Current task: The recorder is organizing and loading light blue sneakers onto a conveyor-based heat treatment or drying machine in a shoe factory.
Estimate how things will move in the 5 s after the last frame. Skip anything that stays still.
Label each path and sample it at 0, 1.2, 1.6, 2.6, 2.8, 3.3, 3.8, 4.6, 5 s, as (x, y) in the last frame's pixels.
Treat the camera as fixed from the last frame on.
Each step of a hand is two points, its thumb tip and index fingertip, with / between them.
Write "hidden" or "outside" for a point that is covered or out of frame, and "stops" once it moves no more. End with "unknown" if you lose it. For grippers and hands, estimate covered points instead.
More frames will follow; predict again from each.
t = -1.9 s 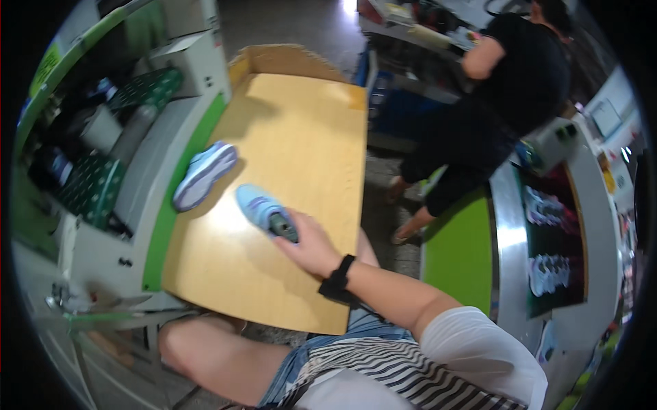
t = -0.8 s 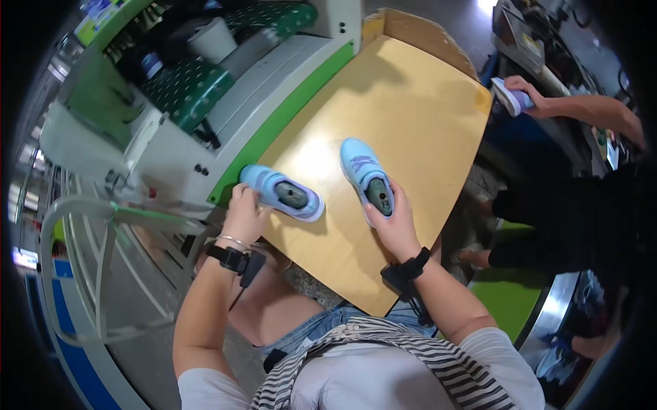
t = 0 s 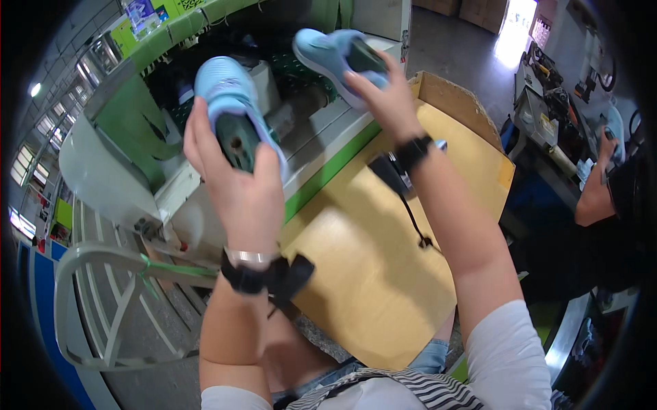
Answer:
light blue sneaker: (339, 64) (275, 61) stops
light blue sneaker: (236, 118) (188, 118) stops
light blue sneaker: hidden (352, 268) (356, 261) (355, 262) (354, 264) (343, 264) (324, 294) (316, 287) (315, 288)
light blue sneaker: hidden hidden hidden (426, 140) (426, 140) (426, 140) (426, 140) (390, 217) (346, 283)
left hand: (256, 149)/(203, 105) (332, 255)/(321, 232) (333, 256)/(325, 235) (331, 257)/(324, 236) (330, 257)/(323, 237) (299, 243)/(297, 228) (322, 258)/(320, 252) (313, 248)/(308, 241) (328, 270)/(326, 262)
right hand: (347, 84)/(368, 58) (351, 262)/(350, 260) (381, 252)/(369, 243) (373, 258)/(366, 248) (371, 258)/(363, 248) (358, 257)/(347, 248) (378, 157)/(383, 149) (387, 230)/(400, 210) (349, 292)/(362, 263)

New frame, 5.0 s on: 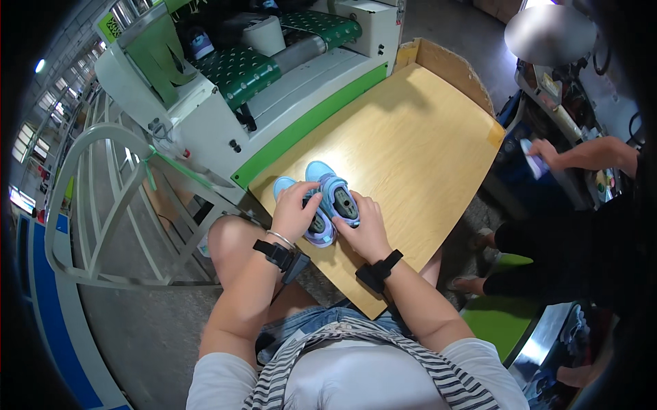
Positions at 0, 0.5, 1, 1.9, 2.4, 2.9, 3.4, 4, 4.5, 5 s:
light blue sneaker: (333, 194) (332, 192) (317, 178) (319, 182) (333, 200) (333, 204) stops
light blue sneaker: (534, 159) (534, 159) (534, 159) (388, 184) (373, 191) (365, 200) stops
left hand: (318, 193)/(318, 189) (324, 199)/(315, 176) (338, 195)/(327, 169) (334, 190)/(323, 166) (345, 201)/(330, 180) (341, 209)/(331, 187) (341, 209)/(331, 188) (342, 210)/(332, 188) (315, 187)/(317, 179) (326, 216)/(323, 200)
right hand: (338, 220)/(352, 193) (335, 217)/(352, 192) (358, 137)/(362, 117) (391, 216)/(412, 188) (365, 222)/(389, 193) (357, 234)/(382, 202) unknown

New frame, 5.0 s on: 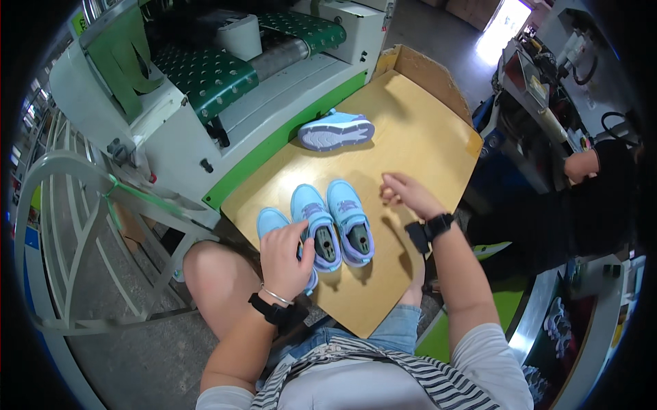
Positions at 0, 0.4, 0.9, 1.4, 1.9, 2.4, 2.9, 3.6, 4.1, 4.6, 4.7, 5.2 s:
light blue sneaker: (283, 246) (281, 247) (285, 247) (287, 250) (282, 242) (284, 244) (278, 228) (278, 228) (278, 228) (281, 232) (296, 237) (298, 237)
light blue sneaker: (316, 227) (316, 227) (316, 227) (316, 227) (316, 227) (316, 227) (316, 226) (220, 71) (205, 62) stops
light blue sneaker: (350, 221) (350, 221) (350, 221) (350, 221) (350, 221) (350, 221) (350, 221) (350, 221) (350, 221) (337, 219) (326, 224) (331, 218)
light blue sneaker: (336, 132) (333, 134) (389, 204) (387, 218) (385, 213) (386, 212) (386, 212) (352, 42) (311, 25) (280, 16) stops
left hand: (310, 242)/(306, 225) (308, 244)/(307, 230) (303, 239)/(302, 223) (287, 268)/(264, 243) (308, 268)/(278, 229) (309, 271)/(283, 235) (333, 258)/(313, 222) (233, 93)/(198, 56) (271, 166)/(230, 121) (309, 260)/(279, 223) (320, 266)/(292, 231) (321, 260)/(290, 222)
right hand: (389, 174)/(381, 179) (352, 123)/(361, 134) (387, 235)/(406, 203) (380, 250)/(405, 217) (382, 239)/(403, 205) unknown

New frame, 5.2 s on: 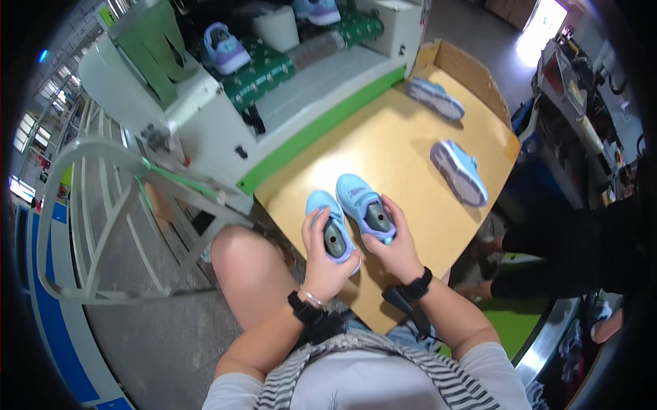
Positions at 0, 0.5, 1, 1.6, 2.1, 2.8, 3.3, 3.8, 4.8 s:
light blue sneaker: (331, 225) (254, 67) (255, 63) (227, 35) stops
light blue sneaker: (365, 208) (361, 12) (346, 14) outside stops
light blue sneaker: (459, 173) (459, 173) (459, 173) (459, 173) (439, 166) (316, 197) (320, 195) (319, 194) (262, 50)
light blue sneaker: hidden hidden hidden (571, 183) (571, 183) (441, 132) (419, 168) (421, 154) (347, 1)
left hand: (352, 250)/(324, 210) (296, 97)/(276, 49) (265, 56)/(253, 37) (274, 36)/(245, 23) (364, 133)/(356, 85) (326, 222)/(299, 196) (344, 224)/(302, 184) (338, 221)/(306, 184) (294, 64)/(241, 36)
right hand: (367, 235)/(385, 196) (386, 28)/(400, 9) (362, 23)/(381, 4) (429, 107)/(427, 82) (449, 194)/(459, 171) (449, 150)/(440, 121) (426, 169)/(426, 145) (427, 190)/(436, 156) (363, 27)/(374, 5)

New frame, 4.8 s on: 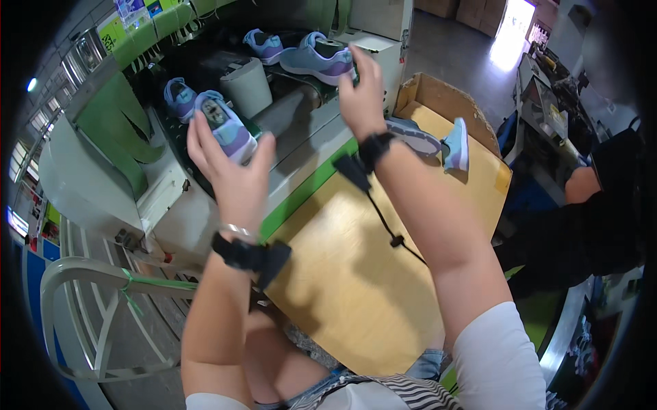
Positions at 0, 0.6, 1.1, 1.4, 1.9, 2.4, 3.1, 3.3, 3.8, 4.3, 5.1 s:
light blue sneaker: (413, 136) (403, 134) (366, 219) (373, 258) (405, 262) (393, 268) (376, 276) (377, 255) (305, 65) (245, 49) (245, 49)
light blue sneaker: (226, 128) (200, 115) stops
light blue sneaker: (456, 143) (456, 143) (456, 143) (456, 143) (467, 179) (418, 292) (337, 289) (326, 268) (222, 125) (176, 97) (176, 97)
light blue sneaker: hidden hidden hidden hidden hidden hidden (505, 169) (505, 169) (505, 169) (370, 219) (379, 290)
left hand: (263, 142)/(201, 113) (347, 276)/(320, 239) (330, 265)/(304, 235) (373, 287)/(343, 246) (398, 293)/(376, 255) (363, 330)/(335, 286) (363, 310)/(327, 273) (338, 280)/(298, 238) (243, 123)/(183, 110) (338, 287)/(314, 249) (343, 288)/(324, 256)
right hand: (337, 80)/(348, 53) (403, 162)/(408, 135) (396, 227)/(386, 208) (431, 174)/(436, 148) (463, 182)/(473, 168) (451, 286)/(441, 252) (377, 302)/(394, 258) (384, 265)/(402, 224) (313, 63)/(326, 35) (356, 206)/(362, 206) (376, 274)/(381, 253)

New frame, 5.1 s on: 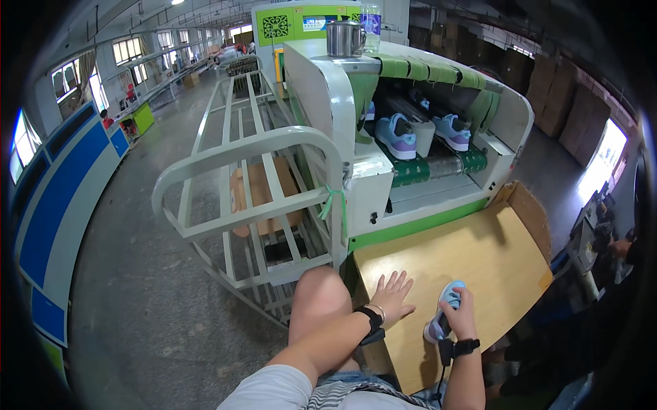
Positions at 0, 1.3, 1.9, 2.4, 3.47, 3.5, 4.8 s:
light blue sneaker: hidden (500, 216) (500, 216) (491, 213) (458, 315) (457, 316) (448, 320)
left hand: (411, 308)/(408, 279) (405, 309)/(403, 280) (404, 310)/(402, 282) (400, 318)/(399, 289) (404, 305)/(402, 278) stops
right hand: (443, 304)/(452, 291) (436, 313)/(451, 297) (456, 277)/(459, 273) (473, 217)/(496, 218) (441, 329)/(468, 317) (439, 330)/(467, 317) (451, 332)/(462, 321)

